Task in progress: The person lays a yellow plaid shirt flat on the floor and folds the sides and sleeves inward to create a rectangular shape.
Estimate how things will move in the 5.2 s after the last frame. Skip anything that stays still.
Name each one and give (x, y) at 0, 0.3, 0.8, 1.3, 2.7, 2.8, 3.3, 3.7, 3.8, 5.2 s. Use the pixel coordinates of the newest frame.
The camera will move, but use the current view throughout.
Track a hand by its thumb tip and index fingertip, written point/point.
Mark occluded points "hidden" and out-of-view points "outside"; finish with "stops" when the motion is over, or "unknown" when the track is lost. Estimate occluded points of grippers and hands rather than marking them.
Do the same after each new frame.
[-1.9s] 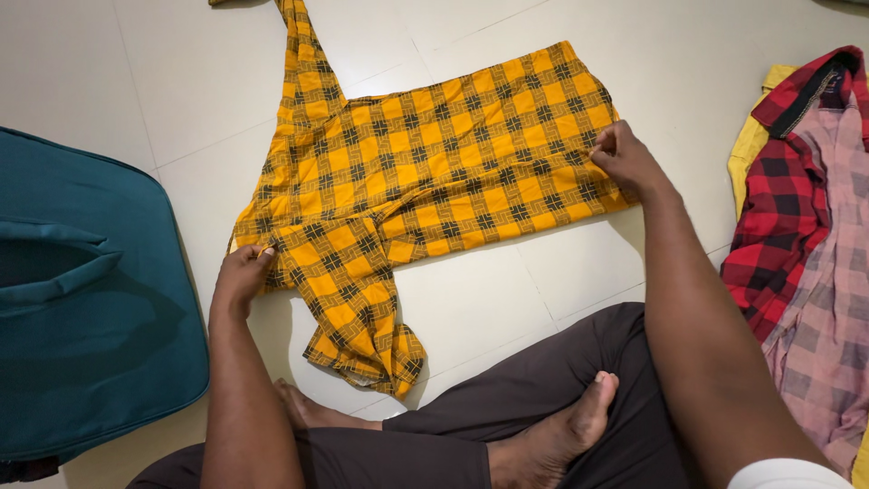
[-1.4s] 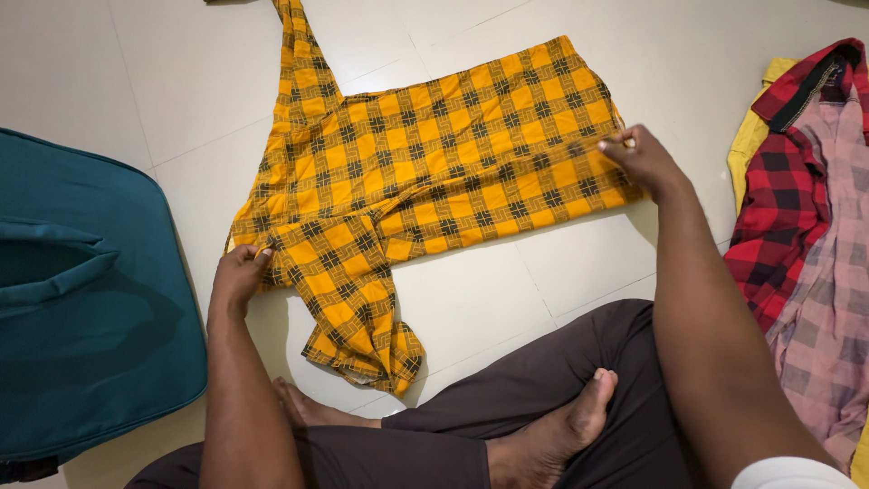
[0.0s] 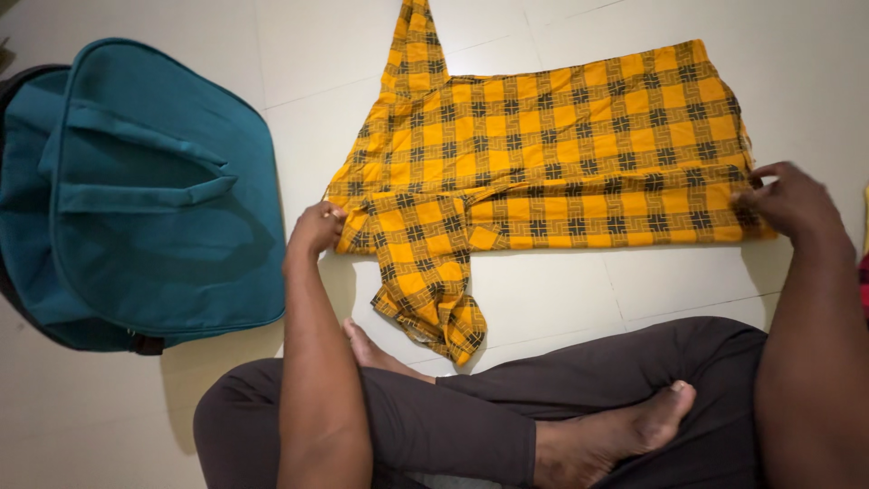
left hand: (340, 211)/(340, 216) (328, 215)/(334, 220) (359, 234)/(344, 234) (383, 195)/(372, 193) (461, 192)/(452, 199) (451, 184)/(439, 192) (454, 187)/(444, 171) (415, 182)/(411, 171) (412, 183)/(412, 173) (487, 234)/(487, 173)
right hand: (733, 197)/(754, 178) (650, 173)/(662, 152) (575, 214)/(574, 175) (450, 341)/(475, 322) (551, 233)/(537, 215) (563, 231)/(553, 216) (635, 209)/(632, 178) (645, 214)/(659, 179) (646, 213)/(659, 180) (710, 109)/(717, 111)

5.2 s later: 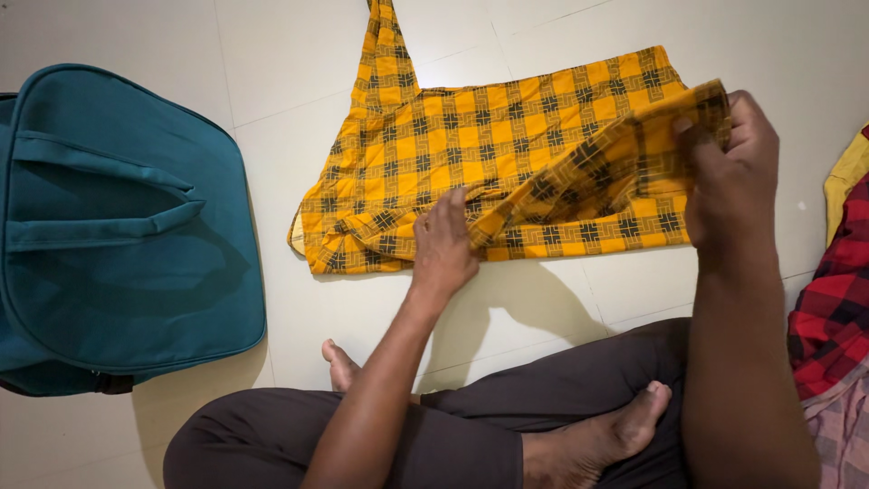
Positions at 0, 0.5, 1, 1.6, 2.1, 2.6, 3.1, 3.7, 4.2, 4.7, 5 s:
left hand: (467, 246)/(463, 186) (389, 206)/(393, 202) (378, 203)/(376, 209) (369, 191)/(351, 177) (426, 238)/(410, 247) (400, 235)/(382, 224) (397, 235)/(374, 223) (368, 222)/(344, 217) (353, 199)/(341, 186) (334, 190)/(340, 193) (332, 188)/(342, 196)
right hand: (679, 118)/(686, 120) (716, 110)/(707, 96) (655, 148)/(655, 145) (648, 168)/(658, 164) (651, 168)/(665, 153) (646, 177)/(662, 149) (632, 207)/(647, 178) (616, 186)/(637, 153) (561, 231)/(562, 187) stops

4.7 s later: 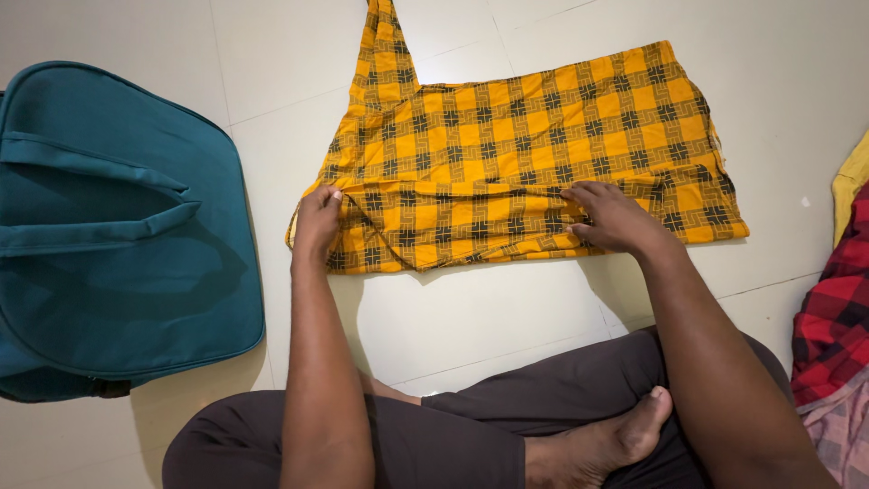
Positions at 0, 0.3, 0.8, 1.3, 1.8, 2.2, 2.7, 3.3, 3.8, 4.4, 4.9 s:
left hand: (338, 191)/(344, 194) (336, 189)/(346, 197) (347, 194)/(343, 190) (338, 195)/(347, 185) (434, 207)/(411, 177) (454, 209)/(421, 172) (501, 234)/(474, 190) (484, 217)/(450, 175) (418, 203)/(376, 180) (498, 219)/(470, 176) (412, 219)/(387, 187)
right hand: (569, 230)/(568, 191) (567, 230)/(567, 191) (568, 228)/(567, 192) (568, 230)/(568, 192) (567, 238)/(566, 191) (561, 216)/(568, 181) (584, 178)/(606, 144) (600, 181)/(626, 149) (604, 180)/(629, 147) (556, 192)/(575, 149) (568, 196)/(581, 159)

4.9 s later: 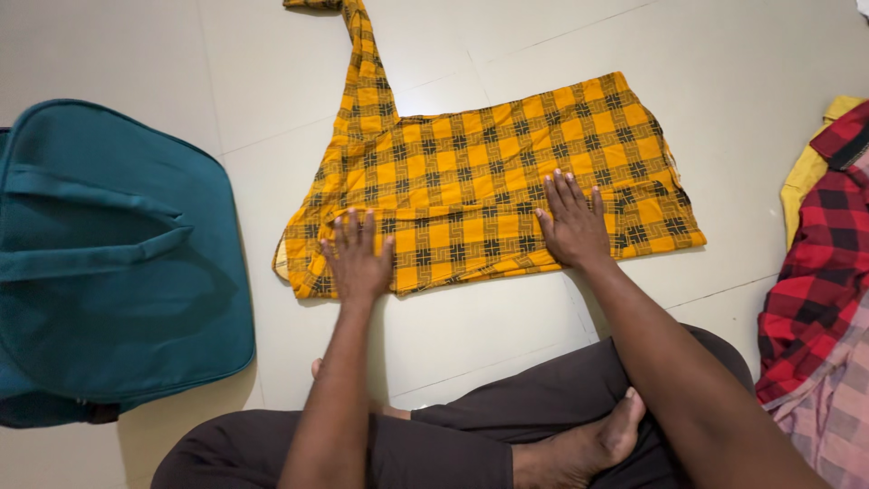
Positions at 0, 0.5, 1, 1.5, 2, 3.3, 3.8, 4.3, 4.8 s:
left hand: (394, 237)/(370, 207) (428, 242)/(407, 210) (389, 225)/(365, 200) (458, 239)/(439, 204) (459, 236)/(438, 202) (455, 237)/(436, 203) (456, 238)/(436, 204) (354, 252)/(333, 223) (340, 254)/(312, 231)
right hand: (540, 211)/(550, 177) (541, 212)/(549, 178) (544, 212)/(552, 179) (499, 213)/(507, 177) (545, 206)/(549, 174) (579, 184)/(590, 157) (523, 218)/(529, 182) stops

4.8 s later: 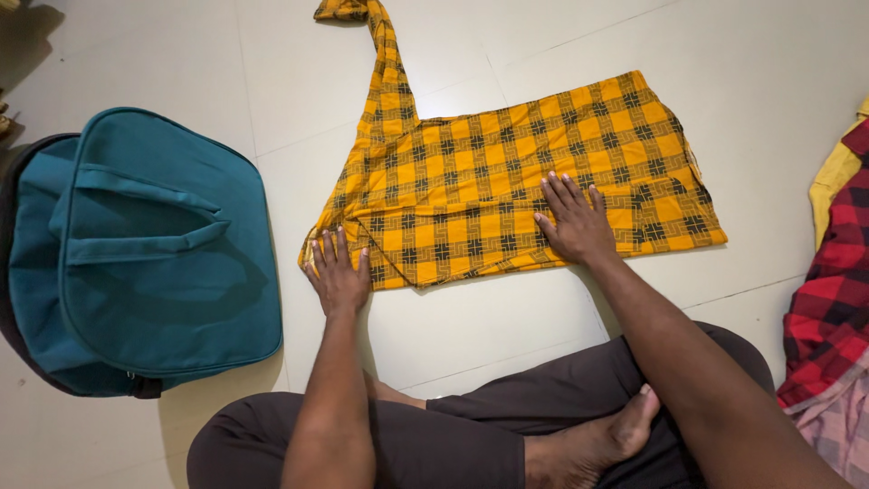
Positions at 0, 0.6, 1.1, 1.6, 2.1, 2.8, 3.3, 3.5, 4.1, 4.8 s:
left hand: (364, 251)/(337, 229) (373, 262)/(345, 238) (555, 395)/(536, 367) (538, 370)/(513, 380) (536, 386)/(512, 403) (543, 406)/(512, 410) (567, 436)/(556, 414) outside/(597, 453) outside/(649, 466) (522, 352)/(511, 325)
right hand: (539, 216)/(546, 181) (560, 228)/(564, 195) (563, 374)/(549, 349) (598, 436)/(569, 418) (595, 447)/(568, 420) outside/(578, 474) (626, 399)/(632, 402) (649, 480)/(625, 435) outside/(674, 458) (635, 432)/(616, 393)

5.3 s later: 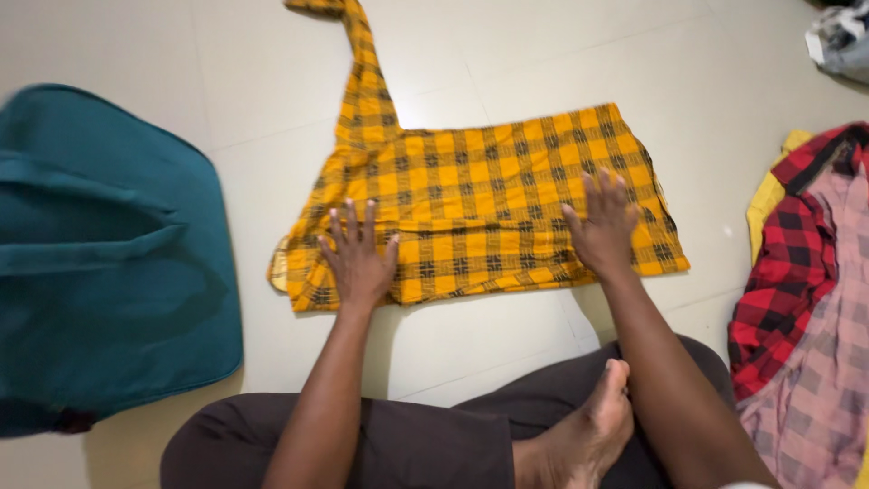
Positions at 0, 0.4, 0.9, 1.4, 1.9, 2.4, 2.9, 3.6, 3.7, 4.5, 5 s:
left hand: (396, 235)/(368, 200) (406, 237)/(375, 204) (405, 243)/(376, 212) (404, 240)/(377, 209) (400, 243)/(373, 212) (417, 228)/(387, 199) (421, 227)/(397, 196) stops
right hand: (564, 210)/(587, 174) (545, 221)/(563, 189) (541, 227)/(557, 195) (547, 227)/(561, 196) (569, 224)/(584, 196) (518, 234)/(522, 201) (518, 184)/(536, 149) (542, 158)/(559, 125) (538, 163)/(550, 130) (616, 187)/(627, 159) (592, 222)/(596, 190)

